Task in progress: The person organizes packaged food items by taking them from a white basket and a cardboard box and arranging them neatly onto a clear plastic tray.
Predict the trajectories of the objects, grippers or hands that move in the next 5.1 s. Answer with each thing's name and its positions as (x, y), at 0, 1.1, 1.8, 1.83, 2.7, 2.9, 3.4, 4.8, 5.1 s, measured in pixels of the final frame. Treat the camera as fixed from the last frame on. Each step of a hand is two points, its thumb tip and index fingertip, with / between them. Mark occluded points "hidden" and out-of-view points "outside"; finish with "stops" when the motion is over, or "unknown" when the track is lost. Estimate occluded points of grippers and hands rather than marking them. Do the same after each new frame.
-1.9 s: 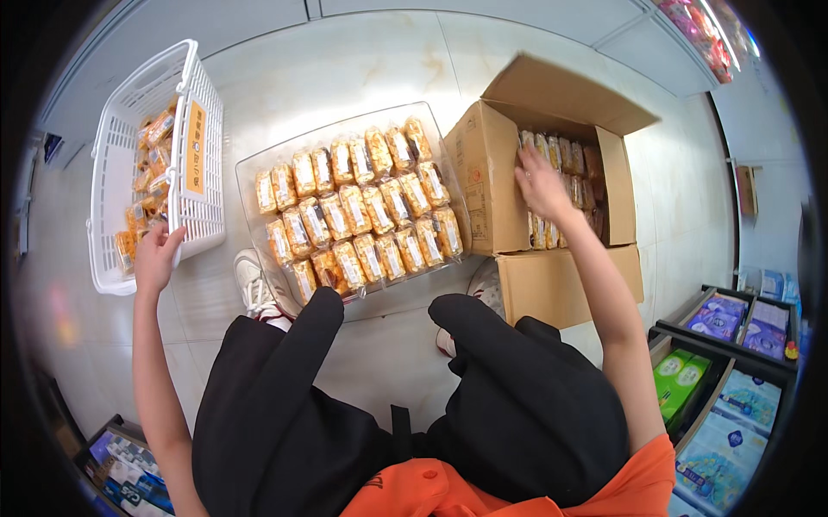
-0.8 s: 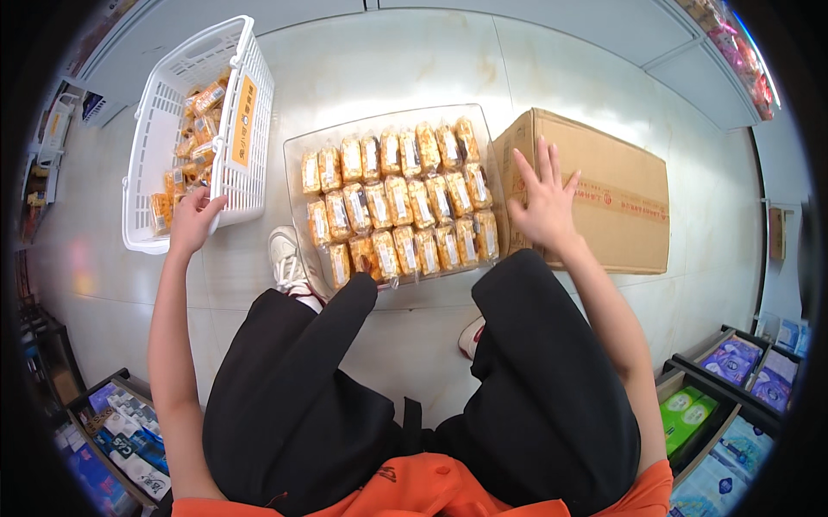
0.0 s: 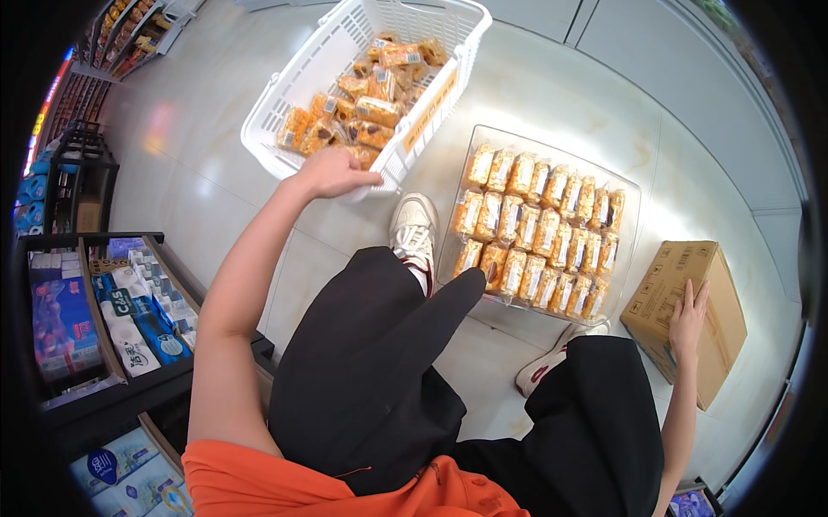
brown cardboard box: (686, 317) (707, 303) stops
white plastic basket: (366, 93) (368, 128) stops
wrapped pastry pack: hidden (587, 142) (636, 208) stops
wrapped pastry pack: hidden hidden hidden hidden (408, 62) (593, 182) (626, 202) (617, 199) (624, 200)
left hand: (376, 183)/(346, 189) (520, 132)/(533, 136) (411, 114)/(394, 99) (410, 119)/(395, 103) (375, 53)/(378, 51) (554, 139)/(564, 123) (407, 94)/(391, 79) (443, 114)/(397, 98) (448, 120)/(418, 93)
right hand: (682, 302)/(692, 281) (626, 160)/(610, 139) (623, 207)/(644, 192) (622, 207)/(643, 193) (617, 191)/(633, 166) (591, 194)/(601, 134) (607, 206)/(620, 214) (613, 208)/(622, 200) (637, 209)/(646, 207)

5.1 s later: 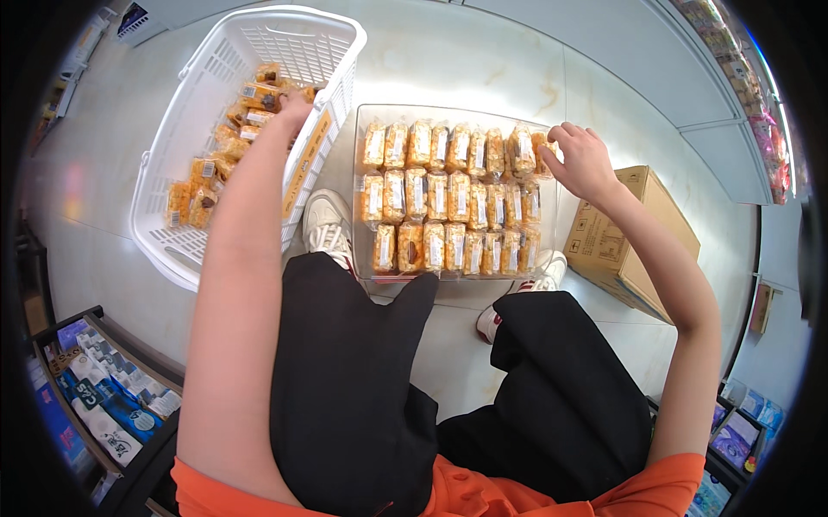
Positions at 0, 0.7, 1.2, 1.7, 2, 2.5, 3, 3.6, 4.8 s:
wrapped pastry pack: hidden hidden (329, 19) (478, 134) (499, 141) (499, 144) hidden hidden hidden
wrapped pastry pack: hidden hidden hidden hidden hidden hidden (352, 66) (478, 140) hidden
left hand: (328, 108)/(293, 89) (294, 102)/(294, 100) (296, 2)/(288, 26) (435, 88)/(423, 107) (247, 78)/(237, 86) (272, 183)/(255, 156) (337, 38)/(351, 53) (260, 211)/(256, 185) (411, 78)/(412, 69)
right hand: (544, 147)/(554, 143) (524, 151)/(533, 157) (512, 108)/(528, 79) (475, 138)/(493, 120) (494, 142)/(511, 140) (504, 149)/(529, 147) (371, 104)/(379, 56) (472, 142)/(494, 110) (424, 82)/(448, 60)

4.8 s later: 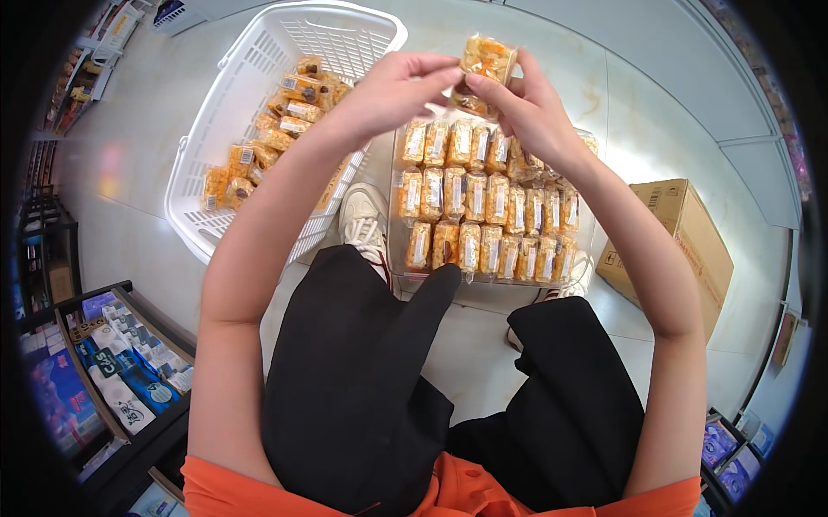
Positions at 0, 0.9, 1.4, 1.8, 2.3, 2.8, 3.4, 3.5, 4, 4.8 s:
wrapped pastry pack: (484, 75) (500, 146) (512, 139) stops
wrapped pastry pack: hidden hidden (437, 71) (478, 140) (480, 144) (482, 141) stops
pair of wrapped pastry packs: hidden hidden hidden hidden hidden hidden (271, 95) (284, 83) (444, 105) (429, 131)
left hand: (460, 76)/(461, 67) (290, 189)/(275, 170) (418, 59)/(415, 38) (287, 99)/(273, 92) (305, 140)/(321, 109) (305, 135)/(318, 114) (270, 96)/(240, 96) (264, 68)/(248, 72) (408, 82)/(430, 92) (426, 126)/(425, 135)
right hand: (473, 81)/(498, 61) (502, 132)/(509, 127) (425, 83)/(422, 50) (476, 141)/(497, 149) (477, 125)/(509, 142) (468, 165)/(446, 142) (470, 158)/(483, 135) (461, 144)/(475, 110) (441, 108)/(460, 96) (446, 142)/(464, 117)

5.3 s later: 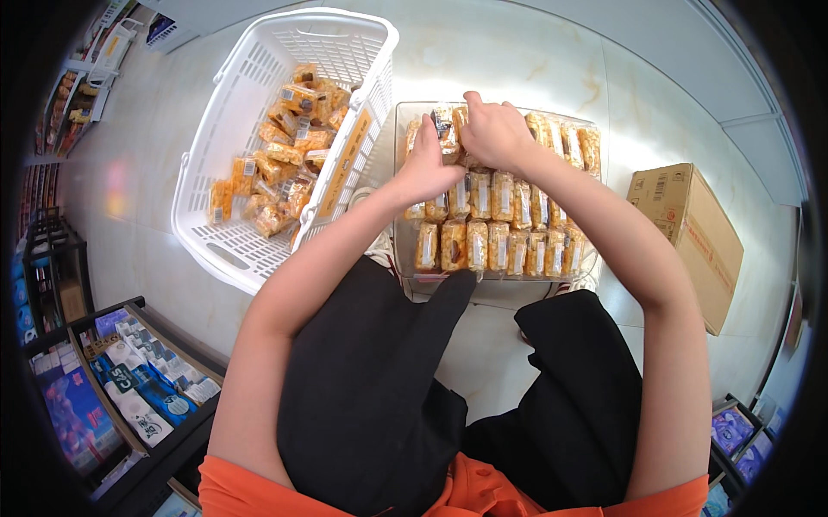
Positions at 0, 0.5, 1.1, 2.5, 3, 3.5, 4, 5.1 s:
wrapped pastry pack: hidden hidden hidden (430, 91) (411, 132) (417, 133) stops
wrapped pastry pack: hidden hidden hidden hidden hidden (279, 164) (274, 171) (594, 212)
left hand: (458, 163)/(420, 117) (454, 164)/(428, 113) (293, 162)/(286, 143) (402, 87)/(417, 57) (356, 46)/(353, 34) (304, 194)/(278, 166) (290, 194)/(268, 174) (293, 187)/(273, 172)
right hand: (469, 132)/(477, 117) (477, 156)/(478, 134) (505, 156)/(507, 125) (450, 136)/(460, 75) (408, 159)/(422, 129) (445, 163)/(452, 142) (562, 229)/(564, 211) (590, 212)/(609, 201)

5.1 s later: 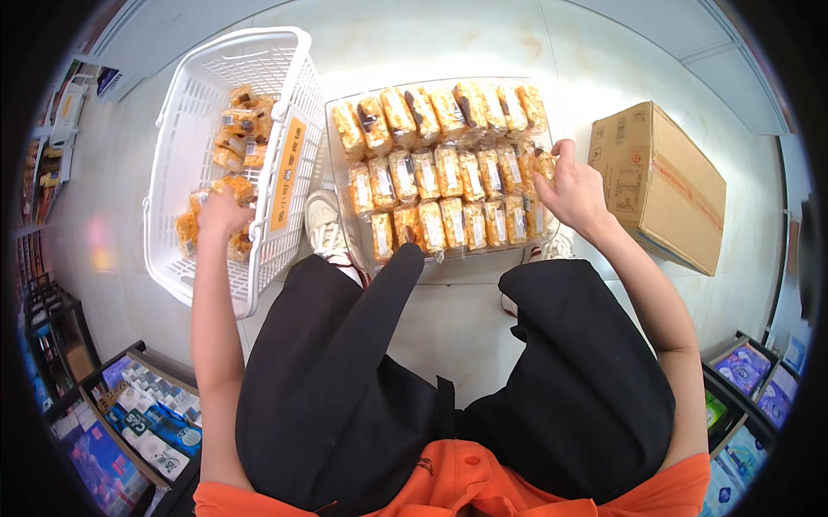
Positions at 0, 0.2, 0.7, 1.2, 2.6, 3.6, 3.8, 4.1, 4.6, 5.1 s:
wrapped pastry pack: (546, 168) (533, 149) (525, 148) hidden (529, 153) stops
wrapped pastry pack: hidden hidden hidden (360, 180) (515, 167) (503, 155) stops
wrapped pastry pack: hidden hidden hidden hidden (235, 186) (529, 137) (494, 165) (489, 166) (493, 164) (494, 160)
left hand: (248, 209)/(227, 199) (253, 240)/(241, 219) (255, 241)/(244, 232) (365, 207)/(376, 117) (253, 194)/(234, 191) (252, 156)/(242, 149) (276, 182)/(276, 184) (277, 189)/(274, 188) (271, 176)/(289, 183) (177, 138)/(188, 141)
right hand: (541, 169)/(559, 153) (531, 153)/(551, 151) (524, 156)/(546, 161) (447, 169)/(440, 135) (524, 157)/(547, 164) (524, 143)/(556, 152) (489, 177)/(510, 181) (480, 195)/(501, 186) (495, 200)/(508, 175) (499, 192)/(508, 171)

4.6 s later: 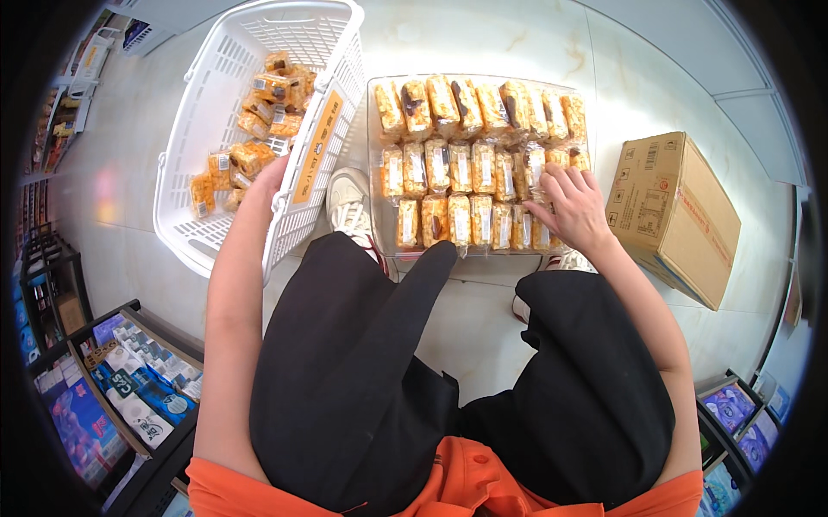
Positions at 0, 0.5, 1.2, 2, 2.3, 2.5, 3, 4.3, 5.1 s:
wrapped pastry pack: hidden (237, 94) (496, 171) (491, 199) (492, 216) (491, 219) (495, 210) (512, 161) (514, 167)
left hand: (302, 145)/(319, 155) (211, 91)/(220, 96) (475, 150)/(472, 144) (478, 248)/(484, 201) (466, 222)/(474, 178) (465, 213)/(475, 178) (479, 267)/(493, 212) (260, 124)/(257, 128) (307, 178)/(305, 172)
right hand: (529, 204)/(546, 181) (533, 197)/(546, 178) (502, 209)/(498, 158) (521, 197)/(508, 140) (511, 250)/(495, 202) (508, 241)/(490, 198) (514, 186)/(509, 147) (503, 177)/(523, 187) (504, 195)/(530, 199)

